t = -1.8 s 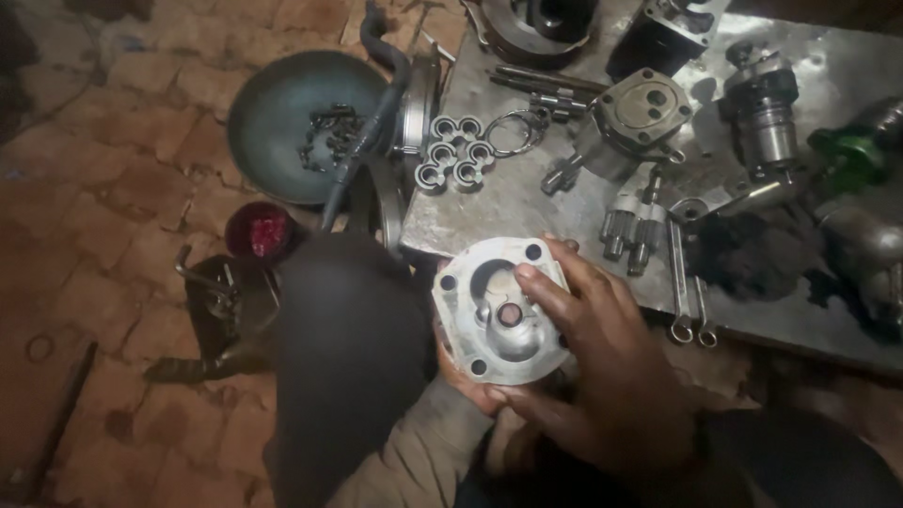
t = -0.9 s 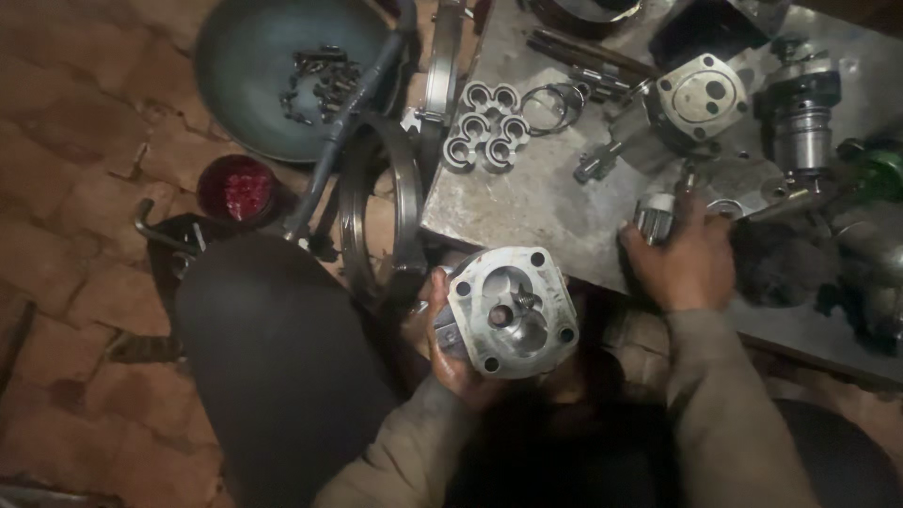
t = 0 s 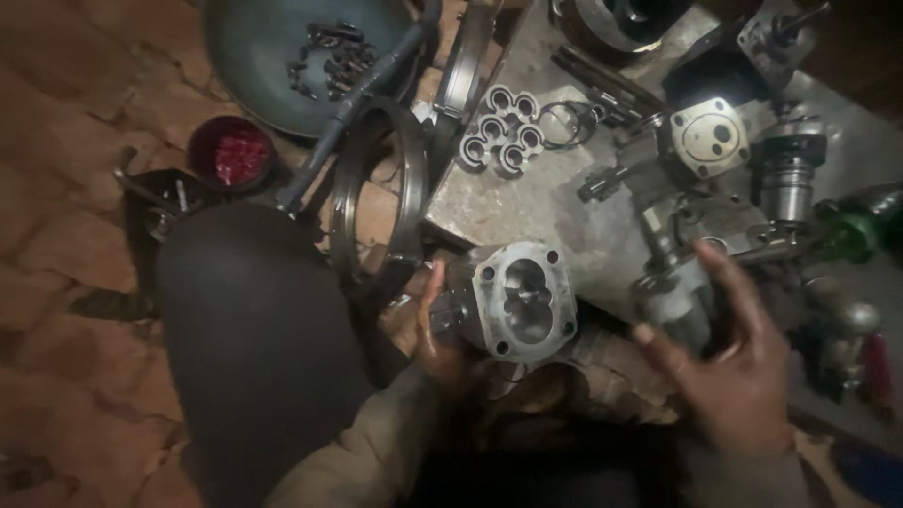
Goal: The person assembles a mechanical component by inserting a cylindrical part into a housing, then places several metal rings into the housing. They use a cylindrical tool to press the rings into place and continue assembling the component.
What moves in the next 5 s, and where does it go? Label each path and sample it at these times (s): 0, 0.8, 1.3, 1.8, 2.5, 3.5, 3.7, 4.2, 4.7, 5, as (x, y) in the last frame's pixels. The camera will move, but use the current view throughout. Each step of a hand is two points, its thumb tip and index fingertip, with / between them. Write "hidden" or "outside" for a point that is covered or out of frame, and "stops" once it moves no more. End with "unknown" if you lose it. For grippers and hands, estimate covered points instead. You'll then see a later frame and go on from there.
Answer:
aluminium gear pump housing: (505, 302) (531, 342) (522, 332) (542, 351) (546, 352) (546, 359) (541, 352) stops
twin gear shaft assembly with bushing: (674, 289) (650, 364) (694, 452) (628, 420) (614, 414) (614, 398) (616, 393) (616, 384) stops
left hand: (431, 265)/(494, 257) (466, 284)/(523, 284) (462, 287)/(512, 283) (478, 299)/(538, 305) (483, 296)/(545, 292) (485, 301)/(542, 298) (520, 355)/(497, 294) (491, 292)/(546, 295) (534, 362)/(483, 304) (529, 366)/(479, 308)
right hand: (642, 333)/(705, 252) (727, 450)/(641, 369) (755, 439)/(723, 414) (648, 394)/(650, 408) (641, 372)/(633, 409) (586, 427)/(635, 370) (582, 401)/(637, 353) (585, 391)/(616, 358) (589, 387)/(625, 355) (586, 396)/(630, 357)

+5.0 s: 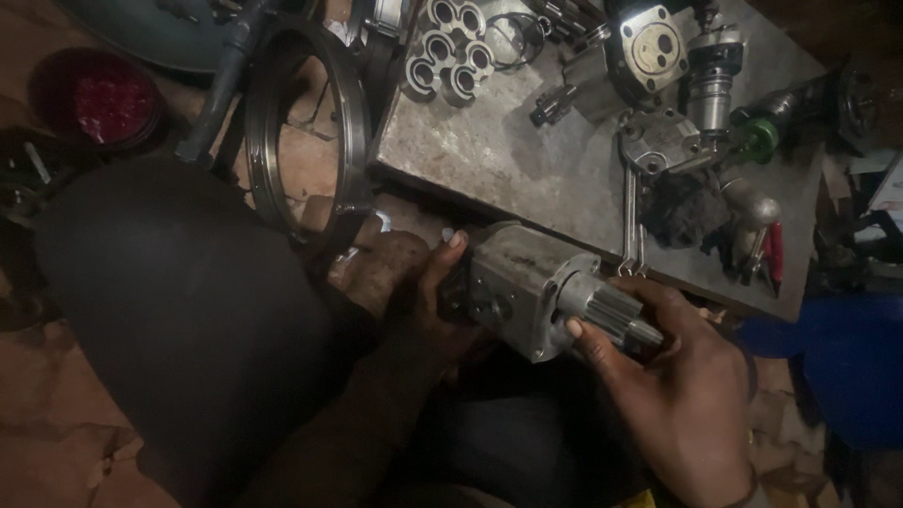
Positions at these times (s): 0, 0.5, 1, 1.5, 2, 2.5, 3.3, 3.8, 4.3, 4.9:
aluminium gear pump housing: (525, 289) (529, 289) (527, 289) (521, 286) (504, 277) (509, 275) (501, 278) (503, 277) (510, 275) (503, 260)
twin gear shaft assembly with bushing: (604, 309) (610, 313) (607, 308) (602, 304) (587, 294) (582, 282) (598, 296) (605, 285) (615, 279) (596, 253)
left hand: (504, 308)/(450, 256) (506, 296)/(469, 243) (456, 241)/(509, 233) (465, 251)/(492, 226) (470, 275)/(464, 229) (450, 238)/(500, 224) (451, 233)/(501, 230) (454, 235)/(492, 225) (467, 254)/(488, 228) (442, 230)/(487, 223)
right hand: (581, 330)/(615, 284) (580, 325)/(613, 284) (580, 325)/(612, 283) (584, 318)/(622, 278) (558, 314)/(583, 255) (569, 296)/(589, 259) (578, 297)/(618, 237) (590, 288)/(622, 247) (588, 279)/(616, 232) (613, 226)/(605, 212)

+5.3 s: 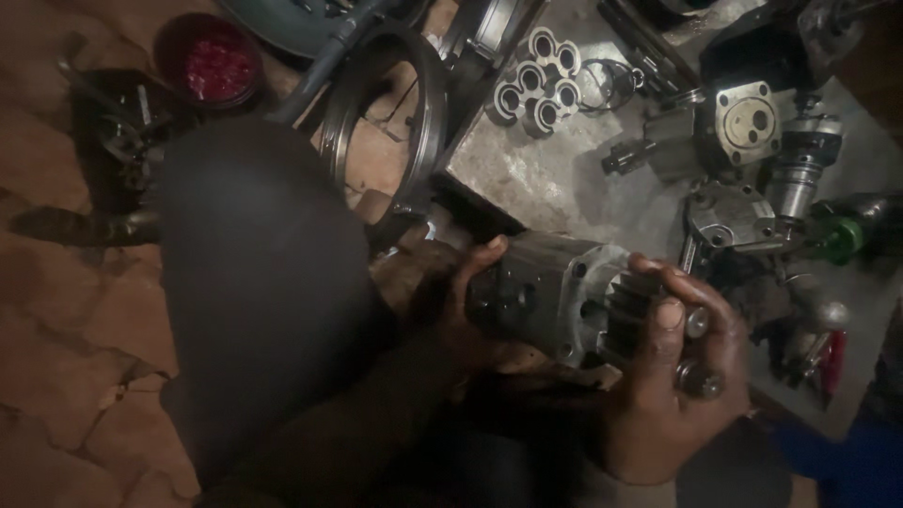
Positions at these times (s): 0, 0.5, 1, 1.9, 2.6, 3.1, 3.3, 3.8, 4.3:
aluminium gear pump housing: (545, 298) (538, 296) (536, 299) (551, 296) (568, 295) (596, 290) (588, 280) (622, 261) (612, 259)
twin gear shaft assembly with bushing: (638, 319) (638, 334) (609, 312) (636, 320) (654, 300) (660, 287) (656, 279) (722, 265) (686, 257)
left hand: (509, 285)/(521, 250) (491, 243)/(532, 250) (490, 242)/(546, 254) (500, 240)/(569, 253) (502, 252)/(573, 260) (516, 249)/(592, 261) (546, 261)/(547, 243) (606, 321)/(560, 206) (597, 311)/(589, 191)
right hand: (668, 303)/(667, 285) (660, 321)/(660, 301) (698, 338)/(718, 263) (677, 297)/(662, 321) (716, 253)/(691, 275) (666, 252)/(672, 264) (676, 250)/(669, 260) (720, 232)/(710, 215) (648, 245)/(683, 221)

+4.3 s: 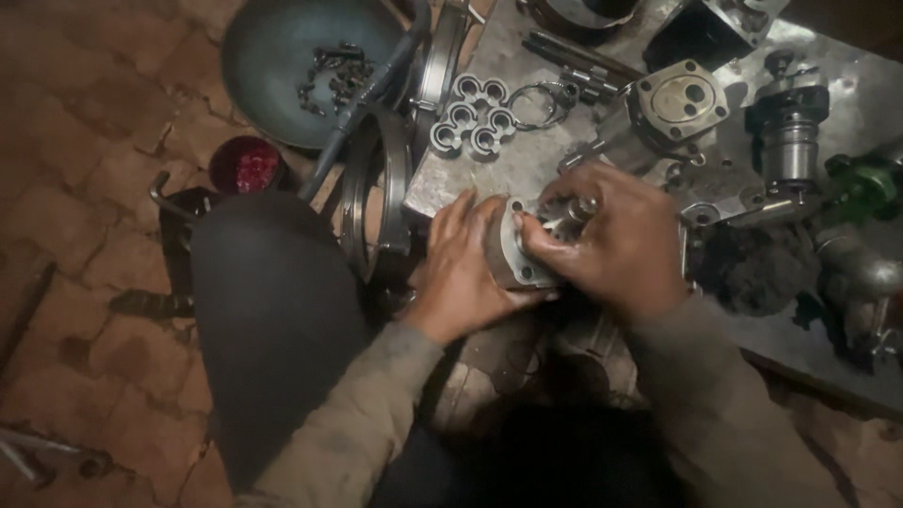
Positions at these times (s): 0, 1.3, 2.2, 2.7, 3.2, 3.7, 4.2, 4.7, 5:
aluminium gear pump housing: (525, 244) (528, 229) (546, 232) (543, 230) stops
twin gear shaft assembly with bushing: (564, 226) (565, 213) (561, 228) (554, 219) (549, 216) (554, 218) stops
hollow steel cylinder tool: (766, 214) (766, 214) (772, 215) (775, 215) (727, 214) (762, 207) (736, 162) (732, 148) (809, 131)
left hand: (547, 298)/(503, 195) (542, 277)/(521, 186) (548, 281)/(526, 183) (549, 280)/(525, 187) (546, 279)/(523, 182) stops
right hand: (528, 222)/(553, 197) (535, 232)/(531, 200) (653, 134)/(628, 141) (752, 232)/(781, 213) (729, 241)/(724, 208) (763, 239)/(797, 197) (735, 196)/(767, 171) (727, 165)/(763, 139) (780, 150)/(792, 122)

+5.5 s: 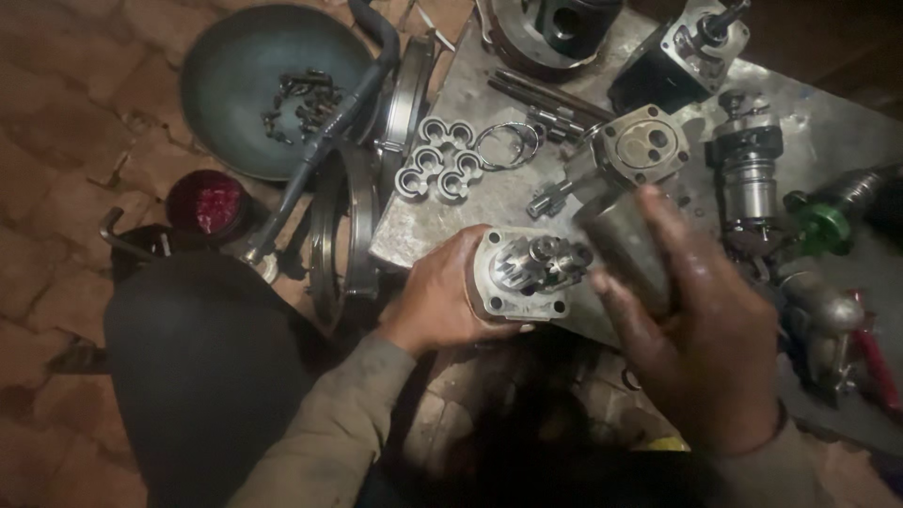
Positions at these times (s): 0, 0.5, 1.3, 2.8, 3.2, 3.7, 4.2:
aluminium gear pump housing: (518, 277) (522, 276) (514, 280) (516, 295) stops
twin gear shaft assembly with bushing: (539, 264) (542, 264) (528, 265) (537, 285) (538, 286) (538, 285) (518, 289)
hollow steel cylinder tool: (629, 247) (622, 241) (574, 242) (632, 268) (698, 234) (674, 236) (565, 267)
left hand: (527, 328)/(498, 228) (527, 327)/(498, 227) (522, 328)/(491, 227) (514, 346)/(497, 251) stops
right hand: (597, 282)/(642, 192) (600, 272)/(641, 184) (557, 277)/(589, 185) (626, 309)/(639, 227) (678, 248)/(706, 201) (651, 232)/(715, 142) (574, 282)/(606, 224)

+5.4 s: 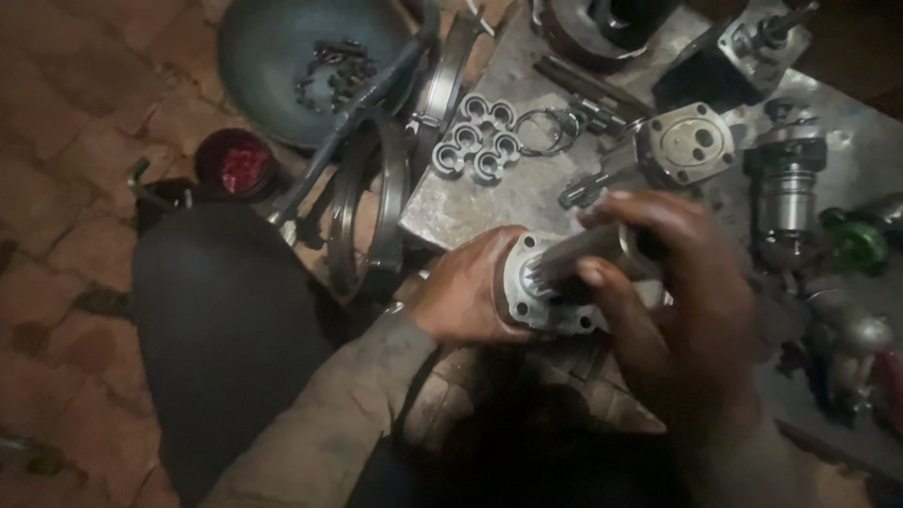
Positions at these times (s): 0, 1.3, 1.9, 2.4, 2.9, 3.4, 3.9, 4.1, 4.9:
twin gear shaft assembly with bushing: (550, 277) (572, 276) (563, 271) (568, 275) (563, 279) (542, 278) (541, 280) (557, 285) (547, 287)
hollow steel cylinder tool: (595, 258) (670, 237) (640, 245) (654, 234) (649, 241) (566, 264) (570, 268) (621, 249) (604, 257)
right hand: (601, 253)/(633, 201) (601, 291)/(641, 197) (607, 288)/(635, 196) (623, 289)/(632, 205) (603, 298)/(605, 226) (564, 292)/(557, 210) (560, 290)/(571, 211) (569, 286)/(597, 209) (573, 293)/(604, 213)

